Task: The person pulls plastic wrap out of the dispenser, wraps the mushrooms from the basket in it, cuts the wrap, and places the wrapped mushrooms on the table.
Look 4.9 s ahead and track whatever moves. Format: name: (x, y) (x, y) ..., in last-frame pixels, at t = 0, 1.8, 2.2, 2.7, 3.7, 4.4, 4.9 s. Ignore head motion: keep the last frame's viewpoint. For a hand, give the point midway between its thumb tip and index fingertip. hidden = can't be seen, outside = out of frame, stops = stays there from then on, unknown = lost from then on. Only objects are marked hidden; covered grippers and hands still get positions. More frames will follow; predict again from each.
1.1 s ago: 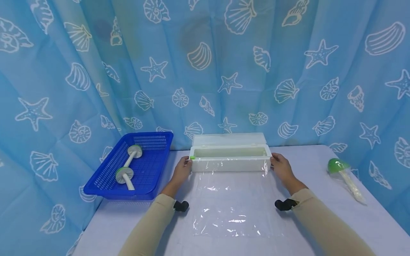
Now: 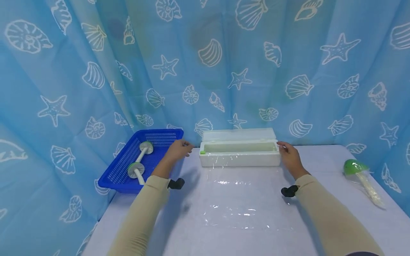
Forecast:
green-capped toy mushroom: (138, 173) (142, 168) (145, 161) (156, 146) (194, 145) (222, 162) (239, 175)
left hand: (195, 146) (146, 167) (147, 165) (160, 147) (196, 146) (221, 162) (237, 175)

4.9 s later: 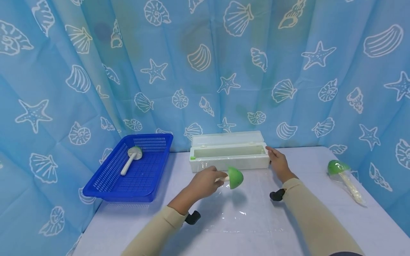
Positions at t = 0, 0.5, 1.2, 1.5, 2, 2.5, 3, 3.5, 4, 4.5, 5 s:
green-capped toy mushroom: (229, 178) (244, 192) (246, 196) (246, 201) (247, 204) (248, 199) (244, 194) (242, 196) (240, 194) stops
left hand: (228, 178) (241, 191) (243, 193) (242, 194) (244, 198) (244, 197) (240, 191) (226, 203) (203, 226) (201, 218) (199, 216)
right hand: (269, 147) (268, 147) (269, 147) (269, 147) (268, 147) (269, 148) (269, 147) (274, 172) (275, 225) (274, 218) (276, 212)

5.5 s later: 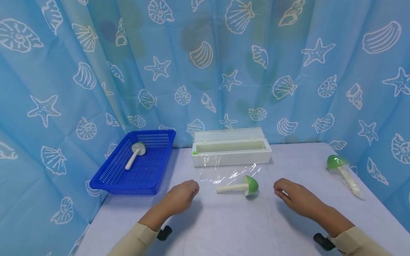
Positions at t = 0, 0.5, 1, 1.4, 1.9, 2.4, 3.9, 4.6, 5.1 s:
green-capped toy mushroom: (241, 187) (241, 187) (241, 187) (240, 180) (240, 181) (239, 181) (238, 166) stops
clear plastic wrap sheet: (235, 182) (234, 176) (234, 176) (234, 177) (234, 178) (234, 177) (232, 166) stops
left hand: (200, 190) (204, 170) (205, 174) (209, 182) (212, 184) (213, 185) (211, 170) stops
right hand: (275, 190) (267, 172) (263, 171) (259, 180) (258, 180) (255, 184) (256, 164) stops

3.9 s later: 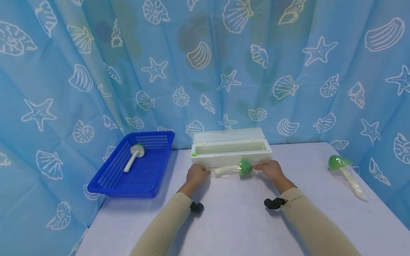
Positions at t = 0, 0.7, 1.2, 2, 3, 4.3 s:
clear plastic wrap sheet: (231, 169) (234, 168) (235, 167) (233, 167) (230, 170) (217, 165)
left hand: (210, 172) (211, 172) (210, 171) (211, 173) (200, 168) (203, 156)
right hand: (256, 165) (256, 163) (254, 163) (257, 165) (264, 152) (199, 154)

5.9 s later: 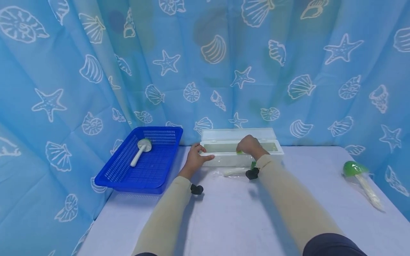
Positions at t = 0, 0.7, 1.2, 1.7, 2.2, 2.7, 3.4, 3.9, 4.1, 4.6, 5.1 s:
green-capped toy mushroom: (241, 171) (241, 171) (241, 171) (241, 171) (241, 171) (241, 171) (255, 174) (257, 173) (256, 172) (259, 171) (264, 172)
clear plastic wrap sheet: (234, 169) (234, 169) (234, 169) (234, 169) (252, 178) (253, 180) (259, 176) (264, 174) (260, 173) (265, 172) (274, 174)
left hand: (213, 154) (212, 153) (214, 154) (216, 155) (217, 156) (220, 159) (237, 186) (240, 176) (231, 169) (234, 169) (238, 165)

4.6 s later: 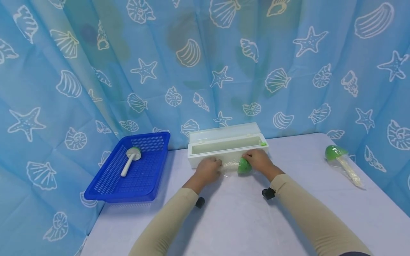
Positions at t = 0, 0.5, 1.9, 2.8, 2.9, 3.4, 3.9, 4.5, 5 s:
green-capped toy mushroom: (236, 167) (238, 167) (231, 171) (229, 165) (229, 165) (225, 174) (230, 178) (230, 175) (232, 171)
clear plastic wrap sheet: (232, 168) (235, 167) (229, 172) (227, 166) (227, 167) (224, 174) (229, 179) (229, 175) (231, 172)
left hand: (222, 167) (225, 162) (221, 175) (221, 171) (222, 172) (225, 177) (228, 181) (220, 172) (224, 171)
right hand: (247, 157) (250, 157) (243, 151) (241, 148) (238, 150) (228, 165) (231, 164) (230, 158) (235, 156)

